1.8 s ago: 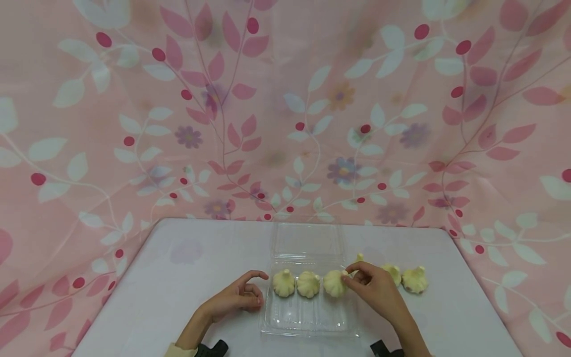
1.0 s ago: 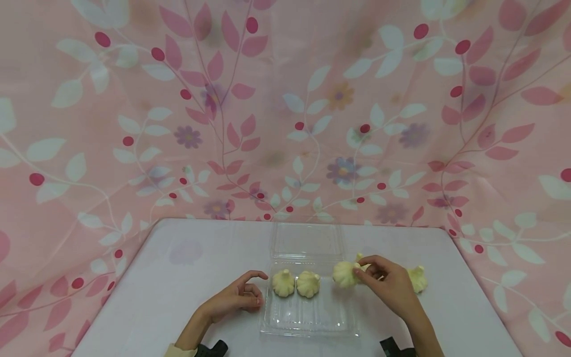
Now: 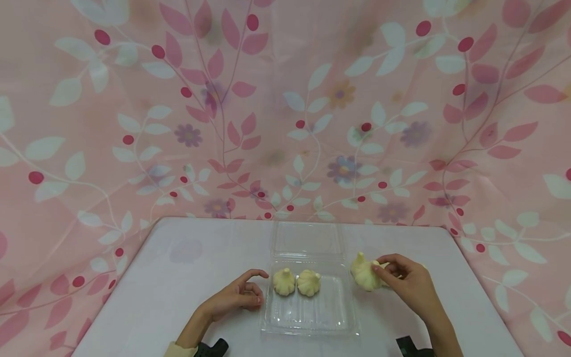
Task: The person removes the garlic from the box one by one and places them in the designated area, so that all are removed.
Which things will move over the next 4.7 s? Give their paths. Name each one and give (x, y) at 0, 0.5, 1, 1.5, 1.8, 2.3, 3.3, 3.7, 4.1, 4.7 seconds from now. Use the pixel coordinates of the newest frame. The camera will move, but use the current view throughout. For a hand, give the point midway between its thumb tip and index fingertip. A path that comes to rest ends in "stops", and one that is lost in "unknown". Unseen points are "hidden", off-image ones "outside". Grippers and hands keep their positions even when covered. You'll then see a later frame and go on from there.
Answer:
pale garlic bulb: (368, 276) (372, 281) (369, 287) (369, 292) stops
right hand: (374, 269) (377, 272) (374, 278) (373, 280) (373, 281) (372, 282) (370, 283) (368, 282) (369, 280) (371, 278)

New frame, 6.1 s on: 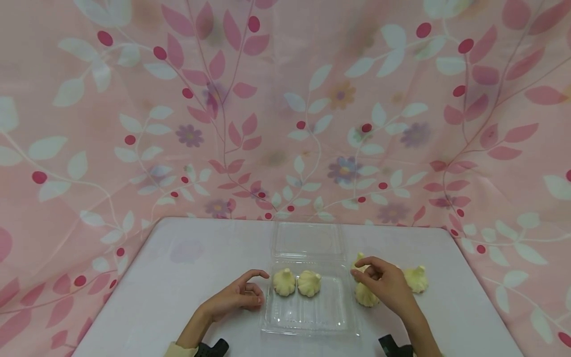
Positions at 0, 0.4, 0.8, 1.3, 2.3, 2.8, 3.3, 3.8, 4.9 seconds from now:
right hand: (353, 272) (345, 272) (337, 273) (330, 273) (320, 277) (316, 279) (315, 281) (316, 282) (321, 278)

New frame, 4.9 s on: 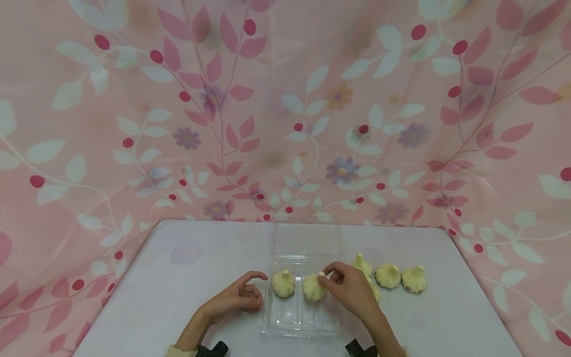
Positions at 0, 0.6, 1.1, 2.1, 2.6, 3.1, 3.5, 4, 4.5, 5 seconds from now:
pale garlic bulb: (314, 288) (320, 282) (325, 279) (341, 276) (353, 273) (362, 273) (367, 273) (373, 274) (377, 275) (382, 278)
right hand: (320, 279) (327, 275) (332, 274) (346, 268) (360, 264) (370, 263) (376, 264) (382, 263) (387, 265) (392, 267)

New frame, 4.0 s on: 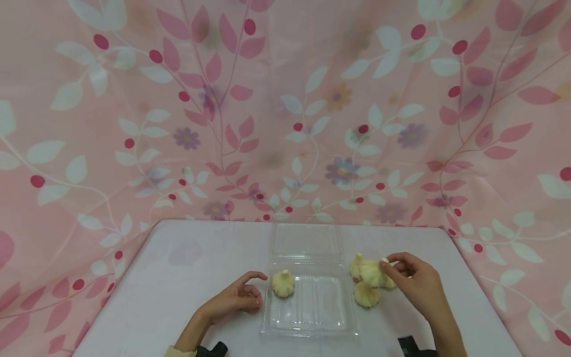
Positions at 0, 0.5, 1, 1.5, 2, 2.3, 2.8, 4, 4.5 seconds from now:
pale garlic bulb: (373, 274) (377, 274) (382, 278) (386, 281) (389, 284) (391, 286) (393, 291) (394, 298) (393, 300)
right hand: (382, 263) (386, 264) (391, 267) (396, 271) (398, 273) (400, 276) (402, 281) (399, 286) (398, 289)

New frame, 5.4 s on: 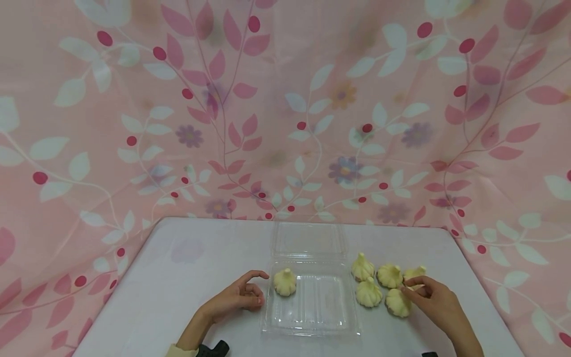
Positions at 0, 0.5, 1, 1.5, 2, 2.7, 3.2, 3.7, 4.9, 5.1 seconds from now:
right hand: (404, 289) (406, 293) (402, 294) (397, 293) (396, 290) (401, 287) (397, 282) (385, 278) (356, 270) (352, 271)

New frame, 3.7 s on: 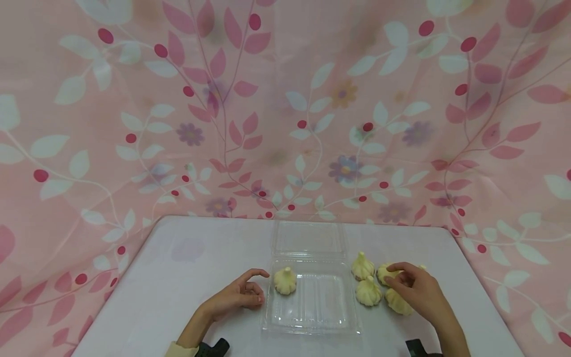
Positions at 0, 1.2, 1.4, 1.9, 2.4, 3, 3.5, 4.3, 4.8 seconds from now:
right hand: (385, 277) (356, 269) (352, 269) (343, 271) (333, 270) (323, 269) (313, 269) (302, 270) (296, 271)

